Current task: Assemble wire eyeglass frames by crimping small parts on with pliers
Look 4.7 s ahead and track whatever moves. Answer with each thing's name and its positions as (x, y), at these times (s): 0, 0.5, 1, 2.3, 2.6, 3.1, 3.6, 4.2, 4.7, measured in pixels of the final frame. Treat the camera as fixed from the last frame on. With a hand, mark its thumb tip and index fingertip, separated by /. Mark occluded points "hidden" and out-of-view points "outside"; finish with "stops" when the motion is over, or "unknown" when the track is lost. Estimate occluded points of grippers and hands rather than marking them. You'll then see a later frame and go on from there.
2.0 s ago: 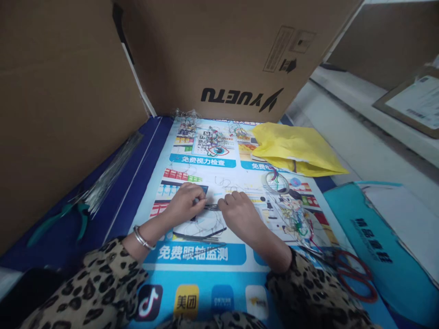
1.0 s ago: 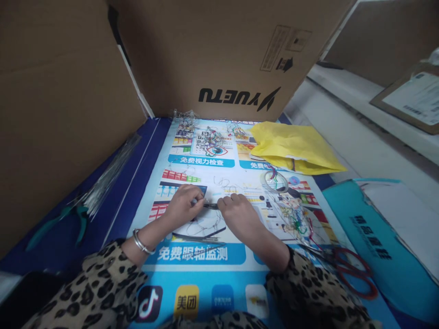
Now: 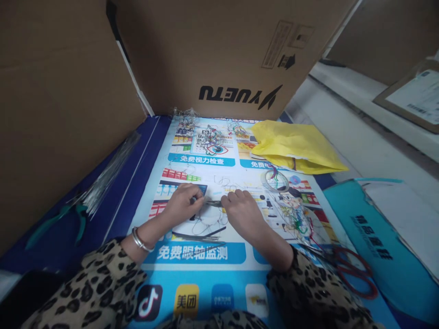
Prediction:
small needle-nose pliers: (219, 204) (222, 205) (228, 210) (232, 211) (231, 208) (227, 205) (223, 205) (237, 218) (232, 214)
left hand: (203, 198)/(200, 202) (204, 197)/(201, 201) (207, 200)/(205, 202) (207, 202)/(204, 204) (207, 201)/(204, 204) (207, 200)/(207, 201) (207, 200)/(208, 200) (205, 198)/(204, 198) (204, 197)/(203, 198)
right hand: (229, 206)/(227, 206) (233, 205)/(230, 207) (239, 211)/(237, 214) (243, 211)/(241, 215) (242, 209)/(240, 212) (237, 205)/(235, 207) (232, 205)/(231, 206) (243, 217)/(246, 218) (238, 214)/(241, 215)

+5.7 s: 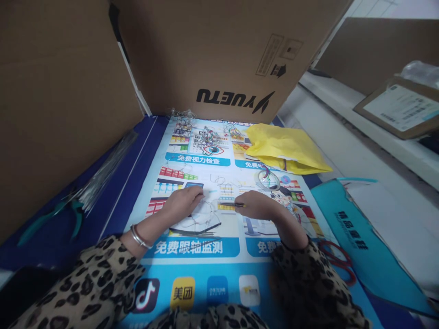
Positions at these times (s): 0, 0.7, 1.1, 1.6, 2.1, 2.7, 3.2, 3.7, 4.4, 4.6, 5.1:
small needle-nose pliers: (235, 205) (231, 204) (230, 203) (228, 201) (228, 199) (226, 198) (224, 200) (222, 201) (224, 200) (227, 206) (225, 207)
right hand: (237, 206)/(240, 212) (232, 207)/(235, 210) (232, 205)/(234, 207) (230, 203)/(233, 205) (230, 201)/(234, 203) (233, 199)/(233, 203) (233, 200)/(232, 204) (231, 202)/(229, 205) (234, 202)/(232, 206) (235, 206)/(235, 210) (234, 206)/(234, 210)

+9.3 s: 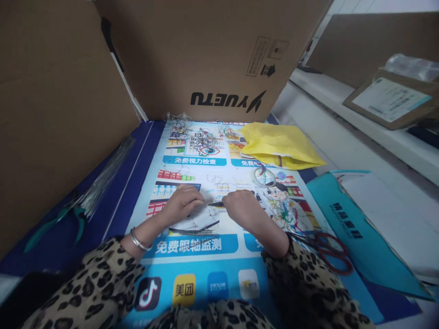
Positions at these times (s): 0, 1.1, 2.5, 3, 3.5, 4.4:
right hand: (231, 203)/(230, 208) (229, 200)/(228, 204) (224, 202)/(223, 203) (225, 205)/(223, 206) (224, 204)/(222, 204) (222, 199)/(220, 201)

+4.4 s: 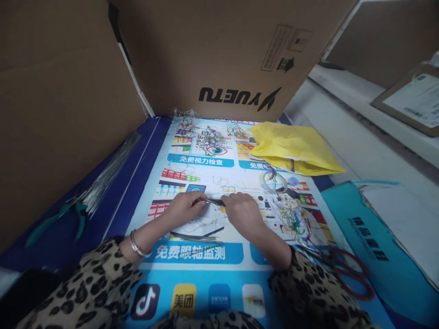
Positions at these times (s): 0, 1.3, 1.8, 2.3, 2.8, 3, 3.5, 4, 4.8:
small needle-nose pliers: (220, 202) (219, 201) (217, 200) (227, 194) (220, 201) stops
right hand: (228, 204)/(226, 206) (224, 204)/(218, 200) (221, 203)/(216, 198) (231, 196)/(226, 192) (227, 199)/(223, 195) (227, 199)/(223, 196) (229, 201)/(227, 204) (228, 203)/(227, 206) (231, 203)/(229, 204)

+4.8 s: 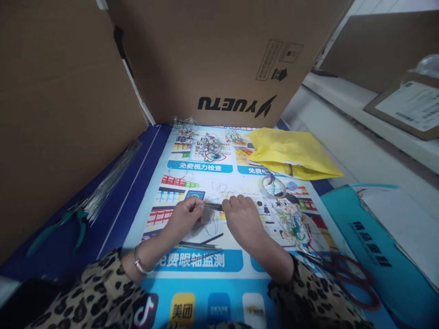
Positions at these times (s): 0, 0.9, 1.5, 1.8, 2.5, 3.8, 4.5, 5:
small needle-nose pliers: (219, 207) (213, 200) (210, 202) (210, 202) (211, 202) (221, 208) (219, 199) (213, 211)
thin wire eyeglass frame: (209, 214) (203, 207) (201, 207) (202, 207) (202, 208) (206, 215) (193, 197) (188, 185)
left hand: (205, 206)/(204, 212) (198, 199)/(200, 204) (198, 199)/(200, 204) (198, 199)/(199, 207) (198, 200)/(198, 209) (200, 199)/(199, 202) (191, 198)/(191, 193) (185, 192)/(186, 188)
right hand: (230, 209)/(228, 210) (224, 202)/(221, 202) (220, 204)/(217, 204) (220, 204)/(217, 204) (221, 204)/(218, 205) (222, 212)/(223, 209) (217, 201)/(214, 196) (216, 211)/(212, 209)

